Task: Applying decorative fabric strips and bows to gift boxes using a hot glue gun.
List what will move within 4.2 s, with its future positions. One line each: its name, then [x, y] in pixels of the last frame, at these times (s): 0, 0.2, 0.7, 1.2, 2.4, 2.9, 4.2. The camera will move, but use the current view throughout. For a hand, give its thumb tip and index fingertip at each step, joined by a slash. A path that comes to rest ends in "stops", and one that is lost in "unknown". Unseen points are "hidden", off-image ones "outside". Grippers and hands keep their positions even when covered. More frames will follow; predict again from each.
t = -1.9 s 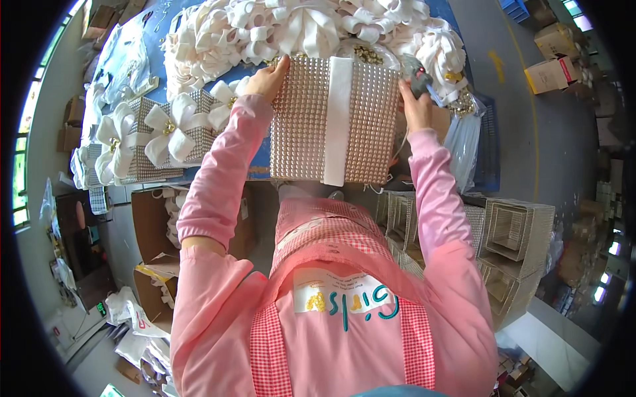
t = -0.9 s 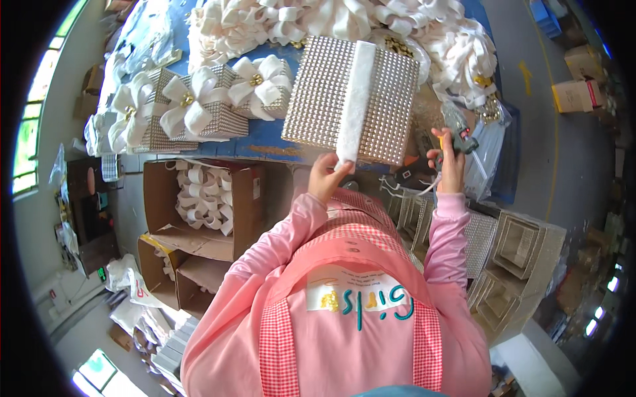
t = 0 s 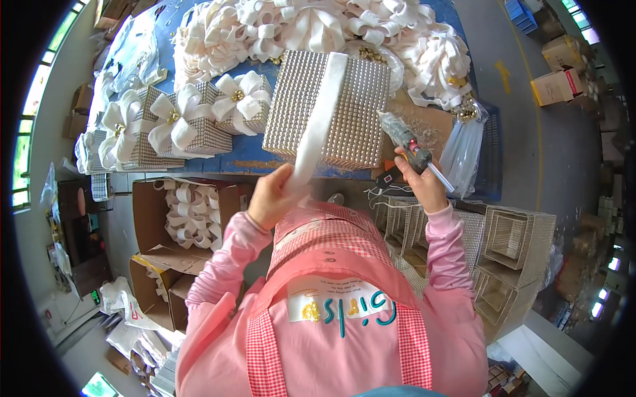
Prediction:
gray hot glue gun: [407, 143] [409, 118] [393, 76] [379, 53] [400, 79] [388, 124] [388, 126]
white fabric strip: [320, 119] [303, 103] [290, 32] [290, 26] hidden [326, 117] [327, 100]
left hand: [313, 189]/[307, 177] [281, 137]/[281, 122] outside outside [293, 67]/[292, 64] [323, 200]/[324, 194] [334, 174]/[336, 139]
right hand: [404, 159]/[409, 150] [405, 140]/[411, 126] [391, 100]/[399, 89] [378, 70]/[391, 64] [392, 97]/[392, 95] [382, 132]/[392, 133] [383, 134]/[391, 130]

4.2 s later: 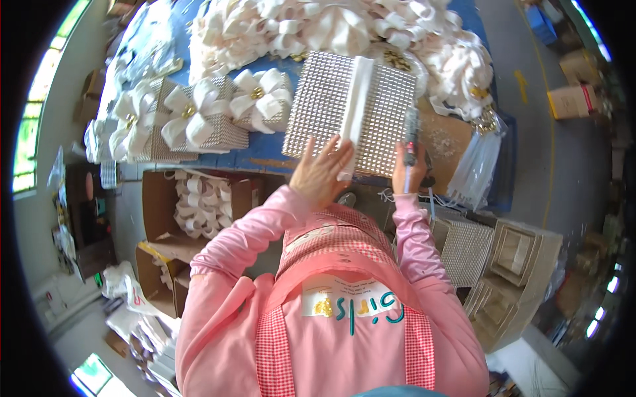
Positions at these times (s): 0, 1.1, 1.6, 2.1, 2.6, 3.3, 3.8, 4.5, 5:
gray hot glue gun: [410, 137] [420, 119] [313, 108] [307, 121] [307, 106] [313, 97] [318, 78] [446, 114] [447, 121]
left hand: [353, 182]/[358, 147] [298, 134]/[302, 135] [304, 134]/[307, 136] [305, 134]/[309, 135] [305, 134]/[308, 136] [304, 134]/[308, 137] [302, 136]/[306, 137] [292, 147]/[302, 127] [296, 125]/[305, 108]
right hand: [405, 145]/[413, 141] [417, 135]/[414, 135] [319, 116]/[336, 115] [309, 127]/[334, 116] [309, 115]/[340, 105] [315, 107]/[344, 90] [319, 89]/[347, 83] [457, 114]/[444, 119] [459, 123]/[445, 125]

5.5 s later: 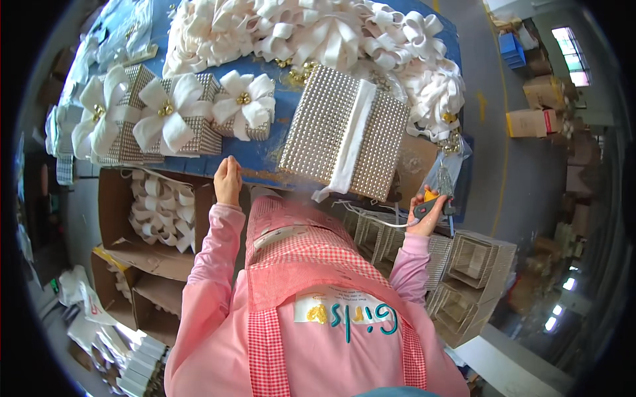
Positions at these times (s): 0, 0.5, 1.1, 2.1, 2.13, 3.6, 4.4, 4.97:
gray hot glue gun: [440, 189] [463, 162] [347, 50] [334, 65] [334, 62] [431, 157] [418, 190] [415, 214]
left hand: [235, 151]/[242, 165] [315, 71]/[310, 74] [325, 84]/[325, 87] [327, 86]/[328, 90] [326, 86]/[328, 89] [330, 69]/[324, 70] [361, 148]/[358, 160] [394, 179]/[389, 189]
right hand: [451, 197]/[439, 192] [472, 175]/[453, 174] [348, 52]/[367, 73] [333, 71]/[373, 82] [333, 69]/[373, 80] [446, 168]/[429, 172] [430, 206]/[409, 208] [422, 231]/[406, 230]

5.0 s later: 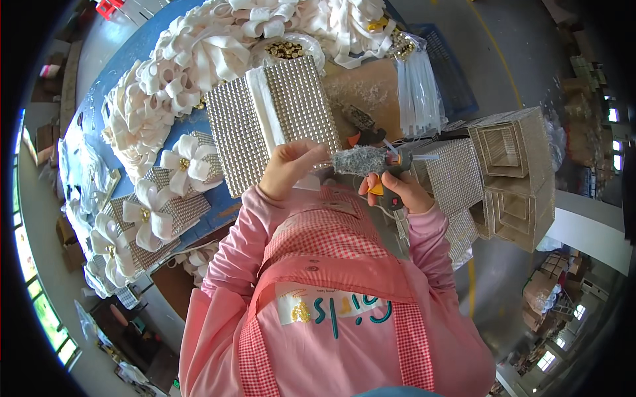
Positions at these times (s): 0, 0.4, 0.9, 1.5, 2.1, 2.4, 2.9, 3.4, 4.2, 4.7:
large gold beaded gift box: [272, 121] [272, 121] [272, 121] [272, 121] [272, 121] [272, 121] [272, 121] [272, 121] [284, 149] [275, 143]
gray hot glue gun: [372, 162] [420, 170] [438, 202] [427, 166] [392, 185] [429, 188] [430, 194] [388, 153] [341, 53] [348, 48]
white fabric strip: [267, 117] [267, 117] [267, 117] [267, 117] [267, 117] [267, 117] [267, 117] [267, 117] [287, 149] [278, 143]
left hand: [324, 145]/[330, 156] [326, 2]/[322, 12] [497, 98]/[491, 89] [379, 174]/[387, 188] [380, 187]/[394, 202] [348, 211]/[350, 214] [308, 205]/[312, 210] [259, 252]/[258, 245] [221, 131]/[213, 139] [241, 153]/[232, 143]
right hand: [390, 175]/[376, 183] [428, 180]/[418, 185] [446, 211]/[435, 213] [412, 189]/[417, 177] [399, 201]/[403, 189] [425, 199]/[431, 199] [424, 206]/[427, 202] [383, 169]/[381, 166] [332, 69]/[337, 68] [342, 59]/[342, 58]

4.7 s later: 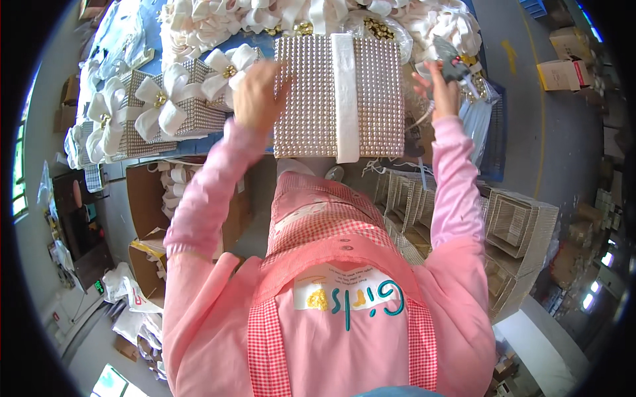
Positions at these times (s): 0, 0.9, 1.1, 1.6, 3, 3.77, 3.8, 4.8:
gray hot glue gun: [449, 60] [454, 148] [425, 153] [397, 145] [454, 77] [427, 36] [426, 37] [377, 43]
white fabric strip: [345, 97] [348, 80] [349, 76] [356, 74] [364, 11] outside stops
left hand: [304, 85]/[301, 71] [344, 111]/[351, 110] [337, 90]/[351, 94] [352, 95]/[363, 104] outside outside outside outside
right hand: [440, 64]/[437, 64] [455, 172]/[445, 164] [428, 185]/[427, 169] [399, 173]/[414, 163] [452, 111]/[449, 95] [426, 64]/[440, 56] [425, 63]/[439, 56] [380, 56]/[394, 58]

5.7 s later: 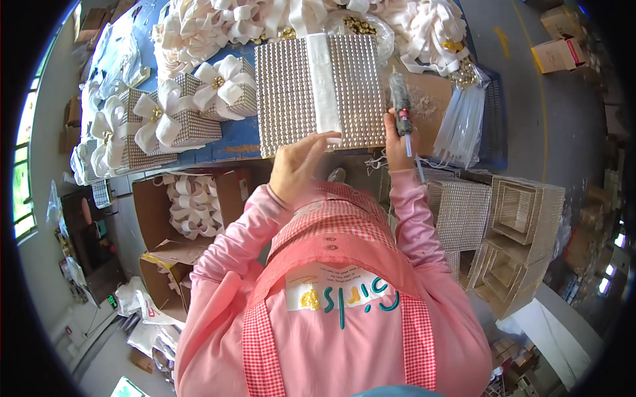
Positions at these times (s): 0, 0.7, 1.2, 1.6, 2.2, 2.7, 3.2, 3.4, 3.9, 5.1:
large gold beaded gift box: [320, 94] [320, 94] [320, 94] [320, 94] [320, 94] [320, 94] [320, 94] [317, 95] [324, 92] [314, 78]
gray hot glue gun: [400, 103] [398, 101] [392, 101] [388, 104] [392, 104] [391, 103] [414, 112] [412, 109] [404, 93] [389, 123]
white fabric strip: [324, 87] [323, 97] [324, 93] [323, 93] [321, 94] [321, 94] [321, 94] [321, 94] [332, 93] [369, 71]
left hand: [332, 143]/[345, 138] [331, 160]/[338, 155] [328, 149]/[339, 156] [333, 137]/[333, 147] [325, 43]/[319, 35] [331, 167]/[336, 134] [256, 152]/[250, 127] [275, 163]/[273, 127] [289, 144]/[286, 123] [362, 31]/[370, 28]
right hand: [392, 115]/[399, 114] [388, 113]/[399, 113] [385, 114]/[399, 107] [383, 114]/[396, 114] [387, 114]/[398, 112] [387, 114]/[397, 117] [405, 120]/[405, 116] [408, 117]/[405, 115] [398, 101]/[403, 103] [384, 130]/[380, 132]

